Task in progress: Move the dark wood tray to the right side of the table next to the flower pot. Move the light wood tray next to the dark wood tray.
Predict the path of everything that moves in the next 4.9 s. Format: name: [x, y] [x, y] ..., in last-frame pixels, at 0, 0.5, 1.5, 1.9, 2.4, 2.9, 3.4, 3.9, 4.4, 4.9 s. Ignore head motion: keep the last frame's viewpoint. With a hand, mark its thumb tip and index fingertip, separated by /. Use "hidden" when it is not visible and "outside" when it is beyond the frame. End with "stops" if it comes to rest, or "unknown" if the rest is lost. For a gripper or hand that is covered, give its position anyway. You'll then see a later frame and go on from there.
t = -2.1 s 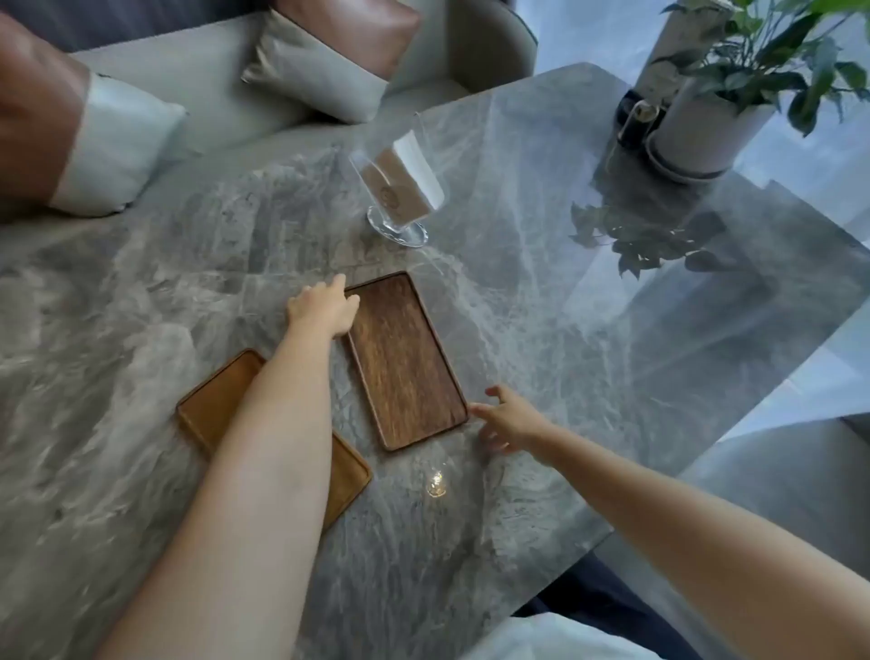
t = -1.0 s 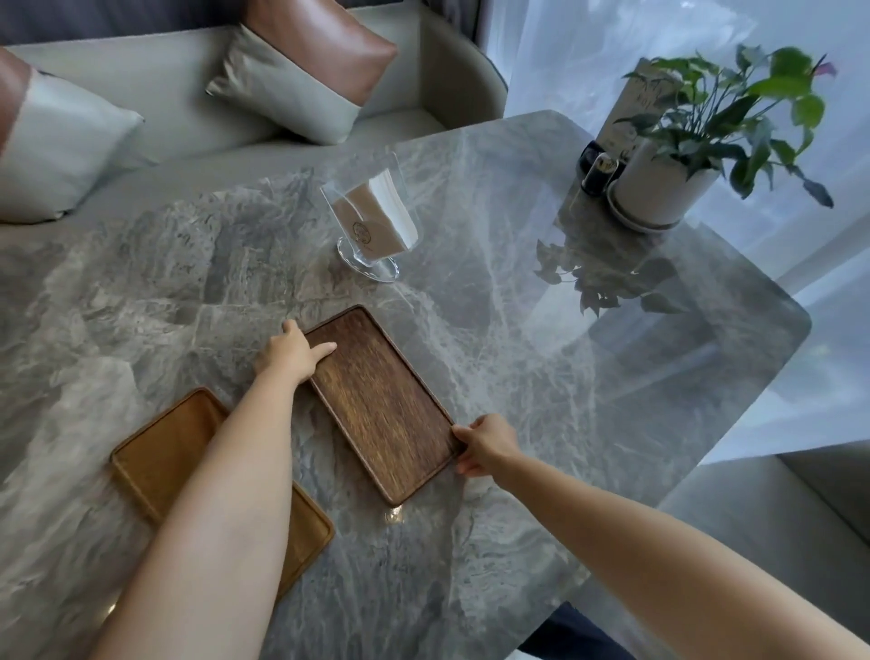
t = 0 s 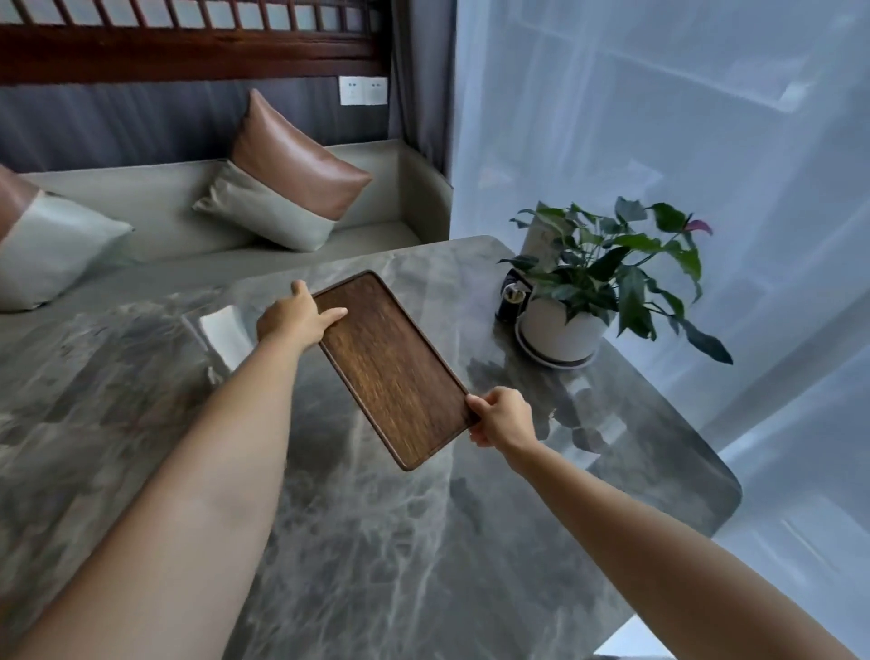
dark wood tray: [393, 369] [490, 375] [502, 367] [494, 363] stops
left hand: [342, 307]/[294, 292] [454, 330]/[417, 315] [464, 326]/[440, 317] [436, 322]/[425, 294] [259, 323]/[243, 278] outside outside outside outside outside
right hand: [468, 393]/[477, 417] [552, 401]/[556, 410] [557, 387]/[558, 396] [530, 354]/[547, 341] [326, 330]/[357, 276] outside outside outside outside [100, 590]/[78, 626]

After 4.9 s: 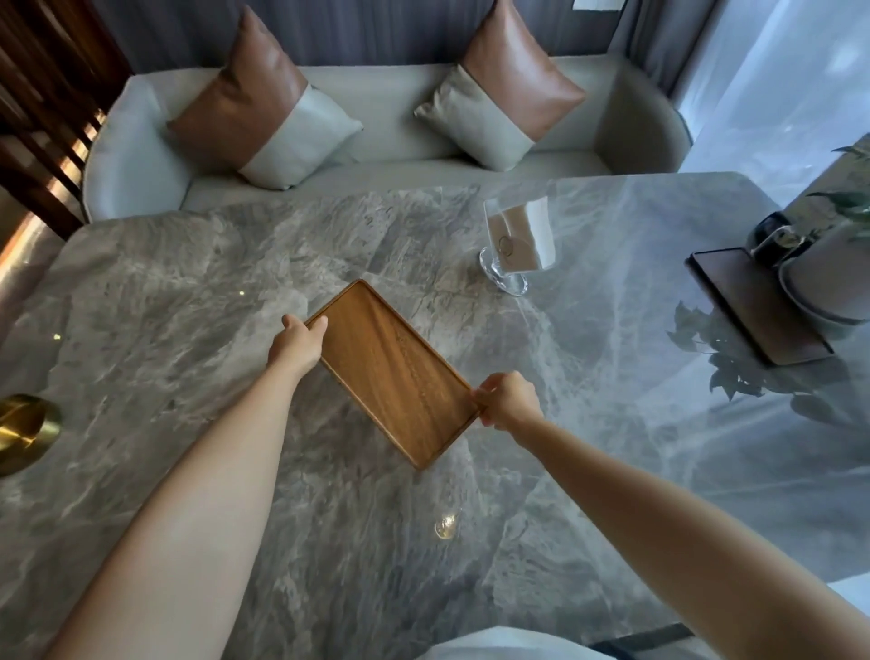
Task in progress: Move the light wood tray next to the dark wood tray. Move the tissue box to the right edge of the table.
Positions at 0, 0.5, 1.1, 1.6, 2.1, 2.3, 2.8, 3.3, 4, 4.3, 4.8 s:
light wood tray: [394, 373] [557, 307] [719, 324] [700, 326] [687, 323] [688, 321] [699, 311] stops
clear tissue holder with napkins: [519, 240] [519, 240] [519, 240] [519, 240] [519, 240] [519, 240] [519, 240] [519, 240] [524, 240] [520, 241] [577, 235]
left hand: [321, 316]/[294, 325] [474, 235]/[461, 251] [653, 245]/[628, 270] [654, 260]/[623, 263] [647, 260]/[619, 260] [651, 261]/[620, 261] [665, 250]/[633, 252] [599, 168]/[578, 139] [511, 207]/[486, 194] [507, 207]/[482, 198] [565, 192]/[525, 180]
right hand: [475, 392]/[477, 408] [640, 333]/[644, 348] [804, 367]/[808, 369] [771, 364]/[778, 367] [759, 358]/[764, 363] [765, 355]/[773, 359] [773, 321]/[783, 330] [649, 221]/[672, 197] [530, 255]/[564, 215] [530, 262]/[558, 221] [589, 260]/[619, 211]

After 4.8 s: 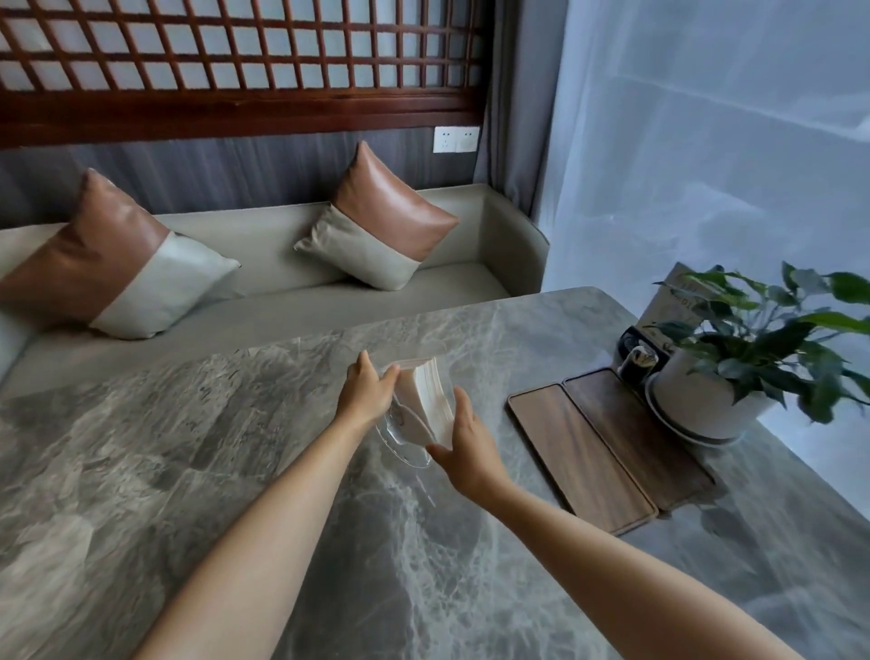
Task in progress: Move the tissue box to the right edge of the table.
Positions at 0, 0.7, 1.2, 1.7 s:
clear tissue holder with napkins: [419, 406] [738, 449] outside outside
left hand: [396, 360]/[358, 346] [711, 400]/[650, 372] outside/[810, 458] outside/[857, 471]
right hand: [427, 443]/[454, 379] [767, 503]/[791, 444] outside outside

